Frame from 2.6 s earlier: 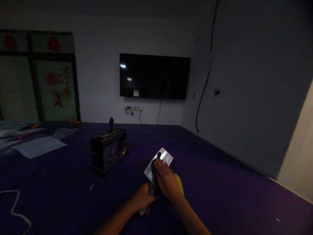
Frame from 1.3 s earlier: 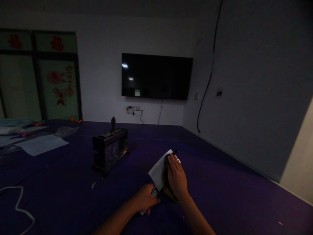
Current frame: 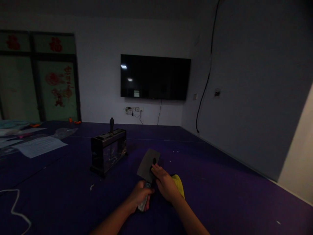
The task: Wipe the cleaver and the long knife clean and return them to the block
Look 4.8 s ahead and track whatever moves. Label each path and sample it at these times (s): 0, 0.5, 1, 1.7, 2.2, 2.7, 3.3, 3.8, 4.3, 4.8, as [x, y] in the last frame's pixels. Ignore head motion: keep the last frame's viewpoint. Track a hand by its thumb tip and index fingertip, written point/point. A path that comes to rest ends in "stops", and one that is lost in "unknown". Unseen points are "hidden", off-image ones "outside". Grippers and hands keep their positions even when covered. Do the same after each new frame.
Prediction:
steel cleaver with patterned handle: [147, 172] [153, 174] [155, 174] [151, 170] [144, 165] [150, 165] [155, 169] [155, 170] [148, 167] [147, 167]
left hand: [155, 188]/[151, 188] [158, 198]/[153, 194] [159, 199]/[154, 195] [154, 187]/[152, 191] [144, 179]/[141, 178] [145, 180]/[140, 176] [152, 182]/[147, 178] [153, 179]/[153, 191] [150, 177]/[145, 190] [149, 177]/[144, 190]
right hand: [159, 181]/[149, 170] [168, 170]/[163, 160] [172, 168]/[170, 157] [169, 168]/[167, 158] [170, 168]/[167, 165] [165, 166]/[162, 169] [163, 169]/[163, 167] [163, 169]/[162, 167] [169, 163]/[168, 160] [159, 176]/[152, 164]

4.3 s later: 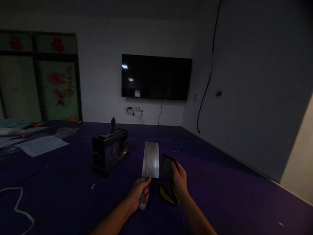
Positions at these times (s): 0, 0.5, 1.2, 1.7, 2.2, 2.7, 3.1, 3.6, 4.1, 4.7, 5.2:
steel cleaver with patterned handle: [150, 167] [149, 167] [145, 167] [150, 168] [151, 168] [145, 167] [148, 167] [155, 172] [154, 171] [158, 175] [156, 172]
left hand: [151, 177]/[146, 189] [151, 177]/[146, 190] [148, 176]/[144, 188] [153, 181]/[149, 190] [153, 182]/[149, 191] [149, 177]/[145, 188] [151, 179]/[146, 190] [155, 185]/[150, 192] [154, 182]/[148, 194] [158, 188]/[153, 194] [155, 184]/[151, 191]
right hand: [171, 163]/[169, 160] [161, 175]/[153, 164] [159, 182]/[148, 176] [163, 176]/[153, 165] [163, 176]/[155, 165] [157, 181]/[147, 175] [160, 179]/[150, 171] [169, 171]/[162, 160] [168, 173]/[160, 162] [174, 168]/[170, 156] [169, 170]/[163, 160]

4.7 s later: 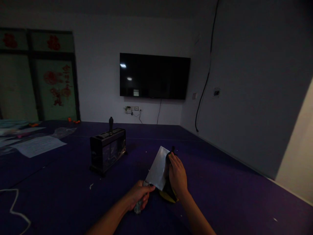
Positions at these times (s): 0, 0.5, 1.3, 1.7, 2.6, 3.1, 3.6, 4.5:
steel cleaver with patterned handle: [156, 174] [154, 171] [144, 167] [147, 168] [146, 167] [149, 170] [156, 175] [155, 173]
left hand: [156, 187]/[151, 193] [153, 183]/[149, 190] [146, 173]/[142, 185] [148, 176]/[144, 186] [147, 175]/[143, 187] [150, 178]/[146, 190] [155, 187]/[148, 198] [154, 186]/[148, 195]
right hand: [172, 166]/[168, 155] [167, 169]/[161, 159] [155, 182]/[144, 174] [158, 179]/[147, 171] [156, 180]/[146, 172] [161, 176]/[151, 167] [169, 171]/[162, 160] [166, 171]/[160, 160]

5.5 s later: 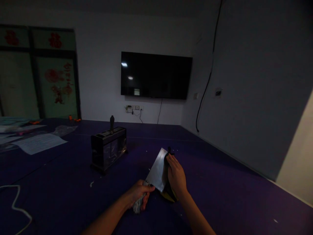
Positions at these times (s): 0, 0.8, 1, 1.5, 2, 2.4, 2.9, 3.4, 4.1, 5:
steel cleaver with patterned handle: [156, 176] [148, 168] [148, 168] [153, 172] [156, 175] [157, 177] [154, 173] [149, 169] [154, 172] [156, 176]
left hand: [155, 187]/[148, 198] [149, 176]/[145, 187] [148, 176]/[144, 187] [153, 183]/[147, 195] [155, 188]/[147, 198] [156, 189]/[147, 199] [154, 184]/[148, 194] [150, 179]/[146, 189] [154, 185]/[147, 196] [155, 190]/[148, 198]
right hand: [171, 168]/[165, 157] [157, 181]/[146, 175] [156, 182]/[145, 176] [163, 174]/[154, 166] [170, 169]/[164, 158] [171, 168]/[165, 157] [164, 173]/[155, 165] [156, 182]/[145, 175] [162, 176]/[152, 166] [166, 171]/[158, 161]

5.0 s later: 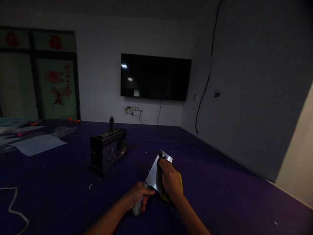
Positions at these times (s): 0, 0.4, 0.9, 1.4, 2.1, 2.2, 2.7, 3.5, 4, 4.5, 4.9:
steel cleaver with patterned handle: [156, 178] [152, 173] [151, 171] [153, 174] [154, 176] [153, 174] [152, 172] [158, 180] [159, 183] [159, 183] [158, 180]
left hand: [155, 192]/[148, 200] [153, 187]/[147, 197] [151, 187]/[148, 195] [154, 191]/[148, 199] [155, 192]/[151, 199] [154, 190]/[149, 197] [153, 187]/[148, 197] [156, 198]/[152, 198] [157, 202]/[150, 198] [157, 201]/[151, 198] [157, 197]/[150, 200]
right hand: [166, 173]/[158, 162] [158, 182]/[147, 173] [154, 186]/[142, 179] [158, 181]/[147, 171] [160, 179]/[149, 169] [157, 182]/[146, 172] [153, 184]/[143, 177] [166, 171]/[158, 162] [169, 167]/[165, 156] stops

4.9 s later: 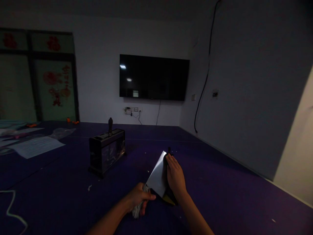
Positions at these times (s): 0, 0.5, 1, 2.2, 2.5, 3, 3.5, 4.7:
steel cleaver with patterned handle: [157, 180] [156, 178] [158, 181] [154, 175] [154, 176] [154, 176] [150, 172] [150, 172]
left hand: [157, 197]/[149, 200] [156, 195]/[148, 198] [157, 199]/[152, 198] [156, 191]/[148, 200] [156, 194]/[153, 196] [155, 192]/[153, 195] [153, 186]/[147, 196] [152, 186]/[149, 194]
right hand: [169, 167]/[165, 156] [170, 168]/[166, 157] [169, 168]/[164, 157] [164, 170]/[159, 159] [159, 172]/[153, 161] [159, 173]/[152, 162] [161, 174]/[155, 162] [156, 177]/[147, 167]

